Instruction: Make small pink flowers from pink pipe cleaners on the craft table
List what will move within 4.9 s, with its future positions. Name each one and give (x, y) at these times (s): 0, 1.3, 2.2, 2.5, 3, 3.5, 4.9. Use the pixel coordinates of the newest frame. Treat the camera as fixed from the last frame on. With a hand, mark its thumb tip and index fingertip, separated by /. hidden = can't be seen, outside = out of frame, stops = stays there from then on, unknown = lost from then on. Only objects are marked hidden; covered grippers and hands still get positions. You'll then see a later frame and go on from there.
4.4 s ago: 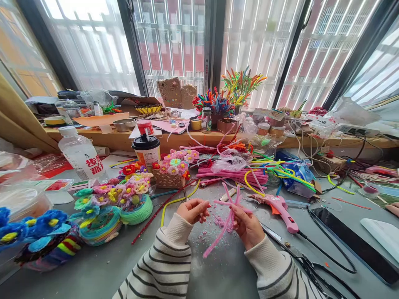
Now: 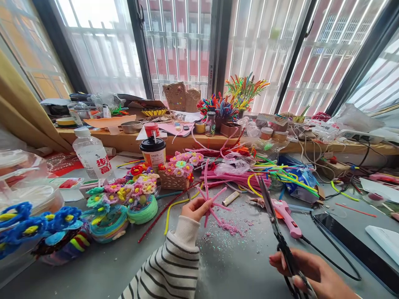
pink pipe cleaner star: (208, 203) (211, 207) (211, 210) stops
large black-handled scissors: (277, 233) (252, 236) (248, 237) stops
left hand: (212, 202)/(210, 202) (216, 206)/(204, 195) (216, 207)/(205, 195) (215, 207)/(204, 195) (219, 213)/(209, 197) stops
right hand: (292, 279)/(269, 262) (269, 270)/(262, 275) (262, 263)/(257, 269) (260, 263)/(260, 271) (275, 261)/(263, 270) (279, 264)/(263, 272) (285, 264)/(262, 273)

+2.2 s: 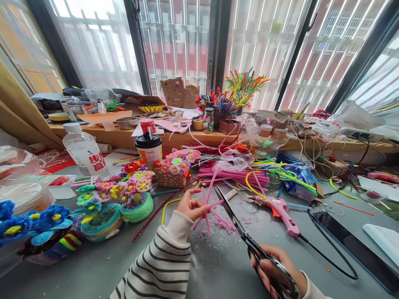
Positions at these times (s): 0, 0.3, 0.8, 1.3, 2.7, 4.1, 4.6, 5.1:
pink pipe cleaner star: (207, 208) (206, 208) (209, 212) (206, 211) (207, 211) (214, 216) (213, 222) (213, 225)
large black-handled scissors: (245, 237) (243, 235) (245, 236) (244, 237) (244, 237) (257, 231) (255, 240) (256, 244)
left hand: (212, 206)/(201, 193) (211, 206)/(200, 193) (215, 211)/(205, 196) (212, 210)/(203, 195) (213, 210)/(204, 195) (217, 218)/(211, 217) (214, 222)/(211, 224) (214, 225)/(211, 227)
right hand: (259, 264)/(253, 268) (256, 263)/(257, 270) (272, 262)/(259, 270) (276, 265)/(259, 272) (282, 266)/(258, 273) (282, 266)/(273, 261) (302, 286)/(272, 270) (306, 291)/(271, 271)

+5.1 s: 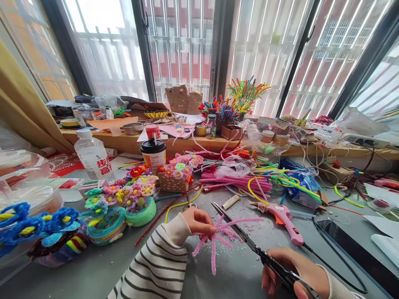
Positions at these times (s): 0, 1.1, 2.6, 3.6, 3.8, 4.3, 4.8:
pink pipe cleaner star: (215, 231) (213, 238) stops
large black-handled scissors: (258, 251) (255, 257) (251, 254) (249, 252) (250, 252) (252, 255) (253, 253)
left hand: (217, 230)/(214, 232) (215, 238)/(212, 239) stops
right hand: outside/(274, 280) outside/(274, 288) (283, 287)/(274, 288) (297, 283)/(268, 285) (301, 283)/(268, 287) (305, 286)/(271, 292) outside/(270, 286)

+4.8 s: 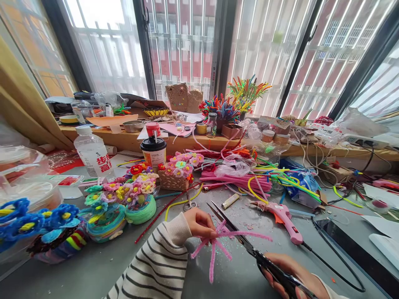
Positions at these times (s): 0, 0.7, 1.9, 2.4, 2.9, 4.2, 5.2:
pink pipe cleaner star: (215, 236) (215, 234) (218, 237) (220, 234) (219, 232) (214, 209) (209, 204)
large black-handled scissors: (254, 252) (250, 252) (246, 254) (244, 251) (250, 239) (286, 245) (285, 246)
left hand: (217, 238)/(215, 238) (217, 234)/(215, 235) (218, 238)/(217, 239) (220, 237)/(220, 236) (222, 235)/(219, 234) (216, 211)/(210, 203) (211, 205)/(202, 194)
right hand: (303, 298)/(270, 284) (280, 283)/(272, 291) outside (299, 292)/(264, 298) (275, 274)/(269, 278) (226, 223)/(224, 216) (313, 277)/(303, 263)

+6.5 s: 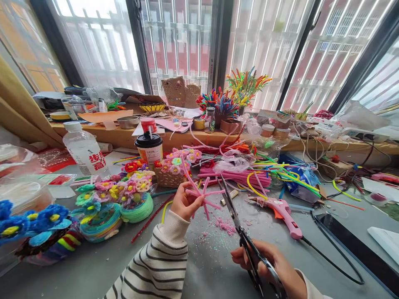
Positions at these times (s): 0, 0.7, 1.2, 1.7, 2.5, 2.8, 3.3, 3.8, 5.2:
pink pipe cleaner star: (203, 197) (206, 199) (207, 202) (207, 201) (209, 200) (209, 201) (211, 205) (229, 205) (223, 216)
large black-handled scissors: (241, 232) (241, 234) (242, 234) (241, 232) (269, 238) (286, 241) (288, 246) stops
left hand: (206, 197)/(195, 186) (209, 199)/(198, 188) (210, 201)/(200, 189) (209, 201)/(199, 190) (210, 201)/(205, 195) (211, 202)/(206, 200) (214, 206)/(208, 204) (195, 186)/(201, 193) (225, 214)/(221, 215)
right hand: (259, 266)/(236, 254) (252, 267)/(238, 264) (255, 265)/(240, 263) (255, 263)/(248, 266) (269, 263)/(272, 257) (303, 273)/(296, 258) (219, 218)/(219, 211) (236, 207)/(237, 208) (231, 210)/(232, 207)

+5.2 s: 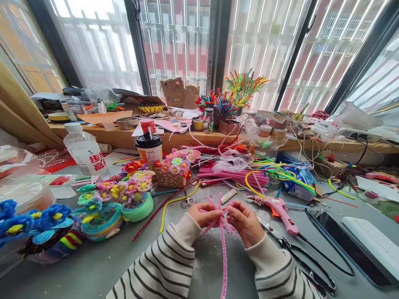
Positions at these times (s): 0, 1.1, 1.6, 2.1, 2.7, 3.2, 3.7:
pink pipe cleaner star: (222, 214) (219, 216) (218, 216) (219, 220) (218, 222) (217, 222) (215, 212)
left hand: (224, 213)/(220, 214) (221, 215)/(219, 211) (221, 216)/(219, 213) (221, 220)/(220, 219) (221, 225)/(220, 221) (220, 224)/(221, 219) (217, 211)/(214, 210)
right hand: (230, 208)/(231, 206) (224, 219)/(225, 223) (221, 218)/(221, 224) (222, 221)/(223, 231) (222, 225)/(218, 231) (222, 224)/(219, 232) (223, 224)/(224, 215)

